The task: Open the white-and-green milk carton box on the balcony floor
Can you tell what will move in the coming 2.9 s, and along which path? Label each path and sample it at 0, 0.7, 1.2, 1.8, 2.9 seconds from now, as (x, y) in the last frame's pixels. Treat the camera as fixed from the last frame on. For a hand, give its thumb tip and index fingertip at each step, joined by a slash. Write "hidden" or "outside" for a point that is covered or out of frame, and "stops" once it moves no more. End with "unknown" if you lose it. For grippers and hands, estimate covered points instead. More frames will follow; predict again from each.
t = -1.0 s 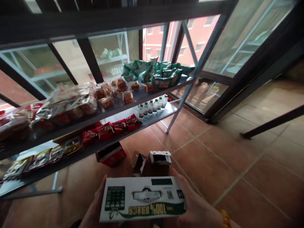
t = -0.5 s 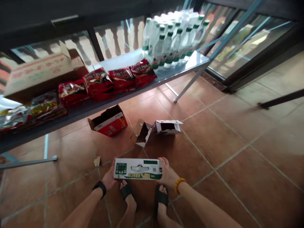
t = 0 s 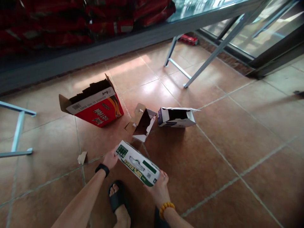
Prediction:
white-and-green milk carton box: (137, 164) (140, 173) (143, 176) (144, 177) (138, 175)
left hand: (116, 156)/(120, 146) (119, 146)/(123, 147) (121, 147)/(126, 149) (120, 147)/(126, 148) unknown
right hand: (147, 183)/(158, 169) (127, 153)/(124, 147) (130, 152)/(128, 146) (134, 159)/(135, 157) (142, 183)/(140, 184)

